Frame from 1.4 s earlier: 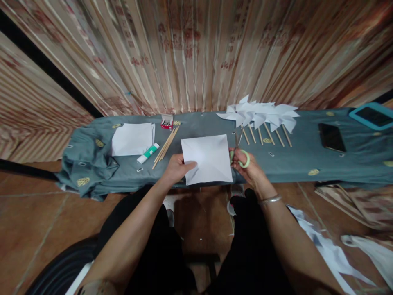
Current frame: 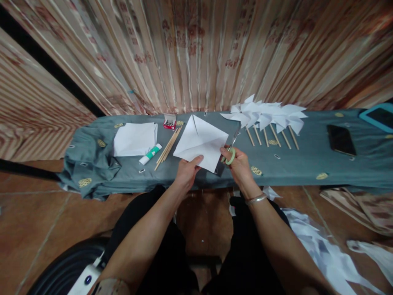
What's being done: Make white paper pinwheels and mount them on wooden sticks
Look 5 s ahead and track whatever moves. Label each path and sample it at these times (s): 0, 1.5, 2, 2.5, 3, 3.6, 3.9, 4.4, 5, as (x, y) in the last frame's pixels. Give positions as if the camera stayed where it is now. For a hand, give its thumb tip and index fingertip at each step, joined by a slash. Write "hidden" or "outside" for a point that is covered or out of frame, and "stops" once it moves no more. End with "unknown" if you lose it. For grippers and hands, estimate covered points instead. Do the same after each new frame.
white paper square with diagonal slits: (201, 143) (189, 136) (188, 135) (187, 135) (186, 135) (188, 137) (193, 139) (198, 142) (199, 144)
scissors with light green handles: (231, 151) (209, 176) (207, 176) (207, 177) (208, 177) (208, 176) (209, 175) stops
left hand: (206, 155)/(200, 151) (194, 151)/(188, 142) (193, 151)/(186, 139) (192, 150)/(185, 139) (192, 150)/(184, 139) (193, 151)/(187, 144) (197, 153)/(193, 151) (201, 158)/(196, 157) (201, 159)/(197, 158)
right hand: (220, 148)/(222, 152) (200, 182)/(200, 184) (199, 184)/(200, 183) (199, 185)/(200, 183) (198, 184)/(200, 183) (199, 182)/(200, 184) (198, 181)/(201, 183) (200, 180)/(201, 177) (199, 180)/(202, 177)

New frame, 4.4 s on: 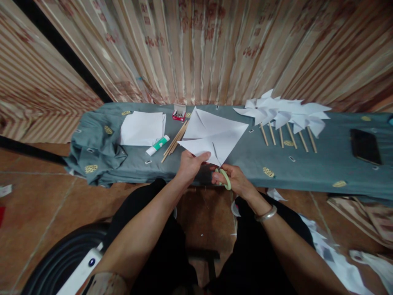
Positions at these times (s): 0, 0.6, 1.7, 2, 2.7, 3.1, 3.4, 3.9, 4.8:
white paper square with diagonal slits: (211, 136) (211, 138) (210, 136) (211, 136) (210, 136) (201, 131) (193, 130) (214, 153) (208, 133)
scissors with light green handles: (221, 170) (221, 170) (220, 169) (220, 169) (221, 170) (219, 175) (237, 164) (249, 153) (237, 139)
left hand: (213, 153)/(207, 152) (213, 154)/(208, 152) (212, 153)/(207, 152) (213, 154)/(208, 152) (213, 154)/(207, 153) (205, 147)/(199, 142) (194, 146)/(190, 140) (207, 165)/(207, 162) (213, 143)/(206, 142)
right hand: (210, 176)/(210, 173) (210, 177)/(210, 173) (209, 176)/(210, 174) (209, 176)/(211, 175) (209, 175)/(211, 175) (209, 182)/(210, 181) (226, 166)/(224, 167) (235, 156)/(238, 150) (223, 139)/(227, 138)

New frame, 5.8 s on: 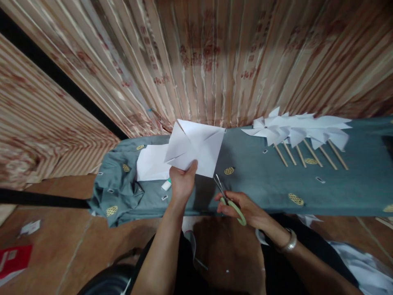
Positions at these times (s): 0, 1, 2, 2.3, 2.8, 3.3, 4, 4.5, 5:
white paper square with diagonal slits: (195, 147) (210, 151) stops
left hand: (198, 160)/(194, 159) (213, 164)/(211, 166) (213, 165)/(209, 167) (213, 165)/(209, 166) (212, 165)/(208, 165) (210, 165)/(208, 166) (211, 165)/(207, 165) (211, 165)/(206, 163) (211, 166)/(208, 166)

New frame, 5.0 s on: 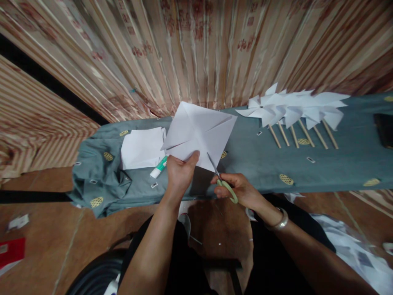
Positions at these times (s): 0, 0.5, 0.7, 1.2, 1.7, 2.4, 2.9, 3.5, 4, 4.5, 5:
white paper square with diagonal slits: (198, 135) (208, 142) (209, 142) (207, 142) (206, 142) (207, 144) (206, 144) (203, 142) (193, 139) (212, 151) (217, 157)
scissors with light green handles: (221, 181) (223, 179) (224, 179) (223, 179) (223, 179) (223, 178) (223, 178) (223, 182) (234, 180) (257, 153) (248, 150)
left hand: (200, 150)/(197, 150) (207, 156)/(203, 152) (207, 156)/(203, 152) (207, 156)/(203, 154) (206, 156)/(202, 153) (207, 157)/(203, 154) (207, 158)/(203, 152) (205, 154)/(199, 148) (196, 151)/(192, 147) (211, 163)/(209, 158) (216, 168)/(211, 156)
right hand: (212, 190)/(213, 187) (212, 188)/(211, 185) (212, 188)/(211, 186) (212, 188)/(210, 184) (211, 187)/(211, 184) (212, 186)/(212, 184) (211, 186)/(214, 185) (212, 191)/(213, 187) (227, 182)/(229, 174) (257, 160)/(266, 146) (251, 155)/(253, 146)

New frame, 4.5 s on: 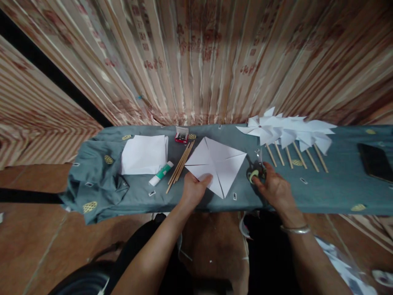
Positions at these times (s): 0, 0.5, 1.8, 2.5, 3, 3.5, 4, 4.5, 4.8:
scissors with light green handles: (256, 170) (248, 166) (244, 163) (250, 166) stops
green and white glue stick: (163, 172) (163, 172) (164, 170) (185, 163) (223, 174) (227, 171) (238, 167) stops
white glue stick cap: (154, 180) (154, 180) (153, 176) hidden hidden (212, 175) (190, 166) (166, 165) (167, 164)
left hand: (213, 176)/(211, 171) (216, 181)/(212, 169) (162, 174)/(161, 169) (185, 173)/(182, 165) (222, 182)/(220, 173) (216, 181)/(214, 172) (194, 169)/(192, 162) (169, 166)/(169, 160) (170, 166)/(168, 157)
right hand: (255, 176)/(264, 163) (250, 171)/(252, 163) (243, 169)/(241, 163) (235, 173)/(232, 167) (225, 174)/(221, 173) (227, 172)/(230, 177) (238, 166)/(236, 167) (239, 167)/(237, 169) (240, 168)/(239, 172)

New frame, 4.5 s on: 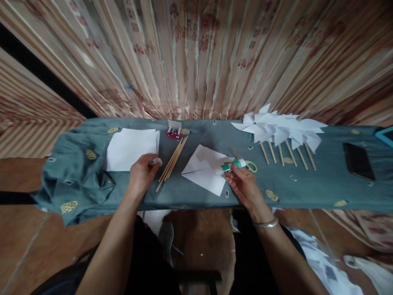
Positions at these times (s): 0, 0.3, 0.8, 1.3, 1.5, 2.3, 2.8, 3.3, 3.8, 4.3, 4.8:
green and white glue stick: (232, 166) (233, 167) (234, 168) (232, 166) (229, 164) (224, 164) (221, 163) (219, 161) (218, 161) (216, 160) (215, 161)
left hand: (159, 163)/(159, 157) (160, 163)/(159, 153) (211, 186)/(213, 172) stops
right hand: (232, 165)/(230, 167) (233, 166)/(232, 170) (234, 167)/(233, 168) (230, 166)/(230, 167) (226, 165)/(227, 165) (219, 165)/(221, 164) (215, 165)/(218, 166) (213, 164)/(216, 164) (211, 163)/(215, 164) (208, 164)/(213, 164) (207, 164)/(212, 164)

